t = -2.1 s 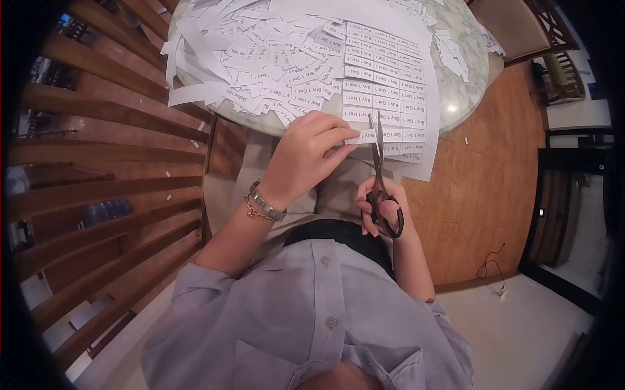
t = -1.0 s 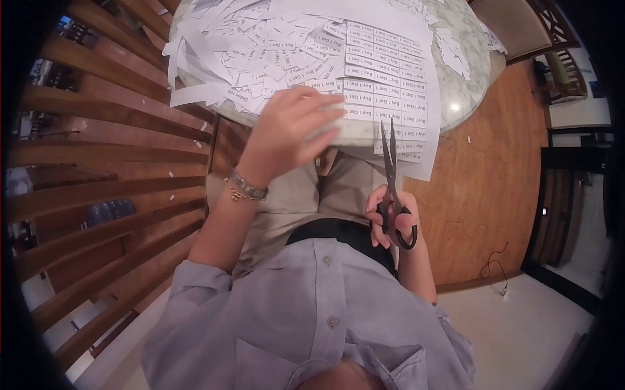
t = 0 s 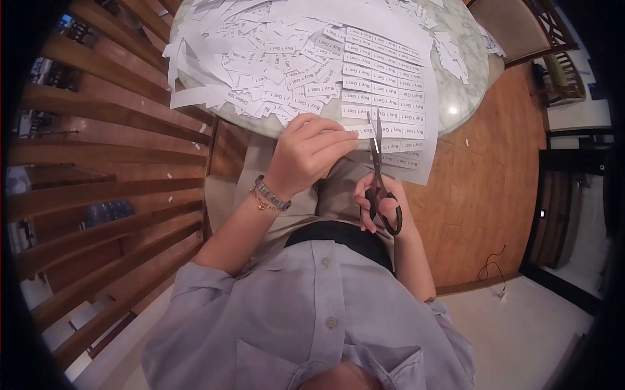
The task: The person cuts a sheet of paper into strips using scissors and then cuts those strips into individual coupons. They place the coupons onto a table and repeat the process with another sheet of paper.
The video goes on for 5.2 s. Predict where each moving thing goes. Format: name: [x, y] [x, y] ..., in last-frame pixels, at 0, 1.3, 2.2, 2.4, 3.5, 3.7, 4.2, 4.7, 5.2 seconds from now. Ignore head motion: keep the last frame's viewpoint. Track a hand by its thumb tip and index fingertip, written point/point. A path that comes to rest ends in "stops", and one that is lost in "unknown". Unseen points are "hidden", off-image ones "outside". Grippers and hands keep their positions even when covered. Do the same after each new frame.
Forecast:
black-handled scissors: [378, 179] [375, 177] [385, 197] [386, 206] [377, 177] [377, 174] stops
printed coupon sheet slit into strips: [386, 82] [386, 81] [389, 75] [390, 76] [385, 77] [384, 76] [379, 76] [374, 76] [373, 76]
small paper coupon: [355, 111] [355, 111] [357, 132] [357, 137] [360, 129] [359, 130] hidden hidden hidden
small paper coupon: [355, 97] [355, 97] [355, 97] [355, 97] [355, 97] [355, 97] [348, 101] [333, 101] hidden
left hand: [341, 147]/[350, 140] [336, 144]/[346, 135] [346, 150]/[351, 139] [344, 148]/[351, 142] [342, 142]/[346, 139] [341, 143]/[346, 139] [345, 138]/[349, 130] [339, 130]/[339, 121] [345, 141]/[351, 123]
right hand: [386, 201]/[360, 191] [362, 192]/[359, 190] [394, 225]/[370, 216] [397, 236]/[372, 226] [376, 199]/[362, 193] [379, 197]/[361, 190] [378, 194]/[362, 192] [364, 193]/[360, 191] [383, 197]/[358, 189]

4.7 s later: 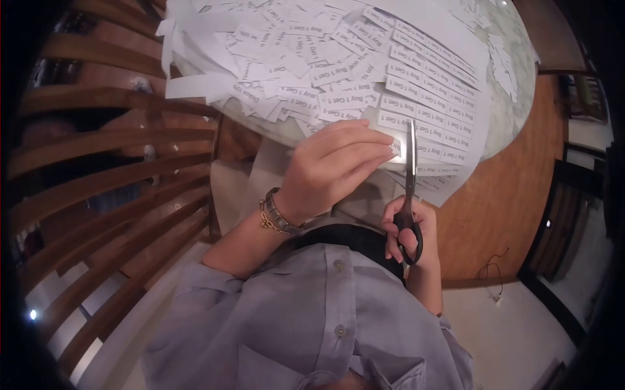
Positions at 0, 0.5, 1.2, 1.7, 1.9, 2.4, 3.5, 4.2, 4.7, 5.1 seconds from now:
black-handled scissors: [408, 200] [409, 205] [415, 233] [408, 237] [408, 230] [404, 218] [401, 213] [405, 227] [407, 237] [408, 212]
printed coupon sheet slit into strips: [432, 90] [431, 92] [435, 97] [437, 103] [438, 104] [437, 102] hidden [437, 106] stops
small paper coupon: [394, 121] [394, 121] [390, 142] [394, 163] [393, 165] [389, 163] hidden hidden hidden hidden
small paper coupon: hidden hidden [388, 139] [388, 139] [388, 139] [388, 139] [388, 139] [388, 139] [393, 156] [393, 150]
left hand: [377, 151]/[380, 143] [383, 167]/[394, 147] [383, 174]/[392, 156] [385, 176]/[389, 170] stops
right hand: [395, 230]/[388, 217] [417, 244]/[385, 215] [425, 276]/[392, 247] [396, 276]/[384, 252] [405, 271]/[383, 239] [401, 257]/[380, 227] [390, 250]/[380, 228] [411, 268]/[382, 235] [417, 281]/[384, 251] [410, 247]/[384, 221]

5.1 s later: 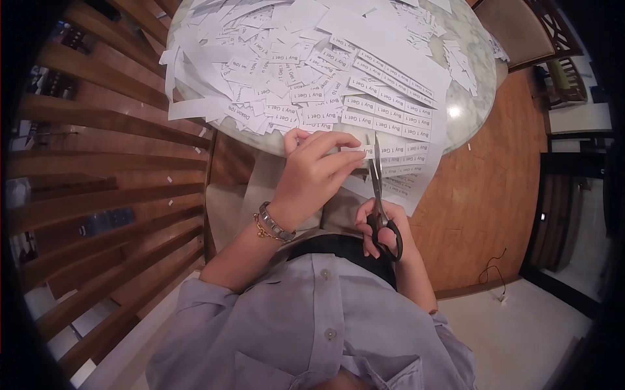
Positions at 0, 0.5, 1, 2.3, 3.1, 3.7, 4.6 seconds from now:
black-handled scissors: [379, 205] [377, 203] [374, 201] [390, 227] [386, 212] [384, 203] [384, 205]
printed coupon sheet slit into strips: [393, 105] [391, 108] hidden [398, 108] [406, 106] stops
small paper coupon: [357, 118] [357, 118] [357, 118] [367, 156] [370, 156] [369, 155] [330, 114]

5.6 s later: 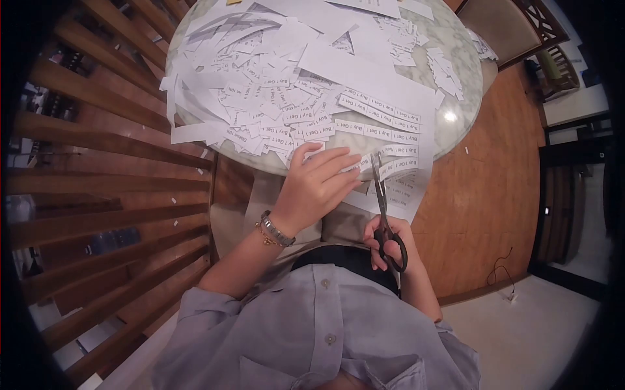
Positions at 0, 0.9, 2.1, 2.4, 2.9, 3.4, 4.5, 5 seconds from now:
black-handled scissors: [383, 216] [391, 214] [386, 222] [383, 211] [381, 201] [380, 199] [392, 208] [393, 220]
printed coupon sheet slit into strips: [387, 119] [388, 117] [395, 120] [396, 118] [393, 119] [393, 119] stops
small paper coupon: [350, 127] [362, 150] [367, 151] [365, 158] [365, 160] [364, 160] hidden hidden
small paper coupon: hidden hidden [366, 136] [366, 136] [366, 136] [366, 136] [366, 136] [370, 160]
left hand: [353, 182]/[353, 173] [350, 157]/[351, 151] [359, 160]/[377, 151] [360, 165]/[375, 154] [362, 168]/[370, 159] [360, 169]/[372, 157] [356, 164]/[362, 149] [355, 181]/[355, 169]
right hand: [386, 242]/[368, 234] [394, 244]/[371, 227] [387, 255]/[368, 235] [391, 242]/[363, 224] [385, 228]/[363, 213] [382, 222]/[364, 214] [401, 233]/[373, 227] [408, 246]/[373, 237]

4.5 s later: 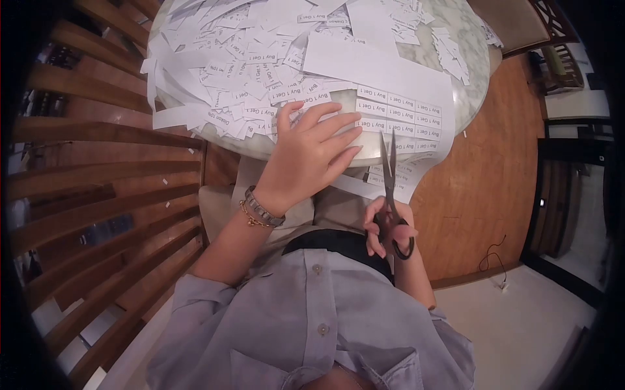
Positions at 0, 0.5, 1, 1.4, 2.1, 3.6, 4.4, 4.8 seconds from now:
black-handled scissors: [389, 199] [388, 212] [393, 226] [388, 214] [384, 206] [404, 217] [398, 195] [392, 180]
printed coupon sheet slit into strips: [400, 105] [397, 106] [399, 110] [399, 110] hidden [420, 102] [410, 101] [404, 104]
small paper coupon: [370, 125] [366, 147] [364, 154] [365, 154] hidden hidden hidden hidden
small paper coupon: [371, 108] [371, 108] [371, 108] [371, 108] [371, 108] [371, 108] [391, 120] [381, 127]
left hand: [350, 150]/[357, 133] [349, 168]/[349, 155] [347, 164]/[351, 157] [340, 166]/[349, 158] unknown
right hand: [397, 229]/[367, 217] [404, 243]/[366, 228] [412, 259]/[377, 245] [398, 244]/[372, 232] [378, 230]/[371, 226] [411, 247]/[387, 231] [405, 222]/[378, 208] [400, 212]/[370, 196]

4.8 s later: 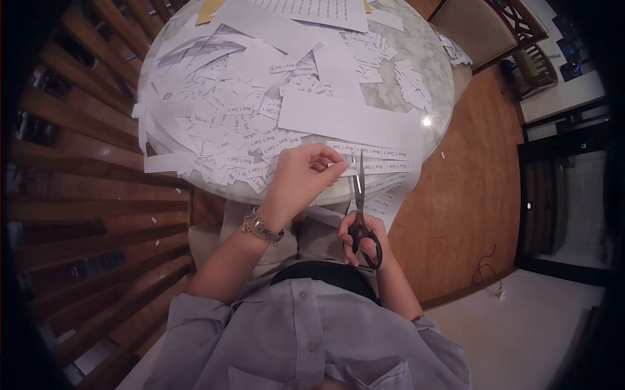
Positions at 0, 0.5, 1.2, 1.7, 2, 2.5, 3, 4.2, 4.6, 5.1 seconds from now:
black-handled scissors: [359, 214] [361, 209] [360, 210] [360, 210] [359, 210] [356, 209] [390, 228] [367, 237] [367, 236] [368, 248]
printed coupon sheet slit into strips: [365, 144] [365, 144] [364, 143] [364, 143] [364, 143] [372, 142] [380, 149] [370, 168] stops
small paper coupon: [344, 169] [344, 169] [345, 169] [345, 170] [344, 170] [312, 141] hidden hidden hidden hidden
small paper coupon: [341, 149] [341, 149] [341, 149] [341, 149] [341, 149] [341, 149] hidden [354, 191] stops
right hand: [367, 241]/[342, 229] [364, 235]/[343, 225] [362, 234]/[344, 226] [360, 234]/[345, 227] [354, 232]/[344, 227] [345, 227]/[342, 227] [414, 258]/[370, 245] [363, 260]/[353, 254] [364, 257]/[354, 252] [359, 271]/[355, 260]

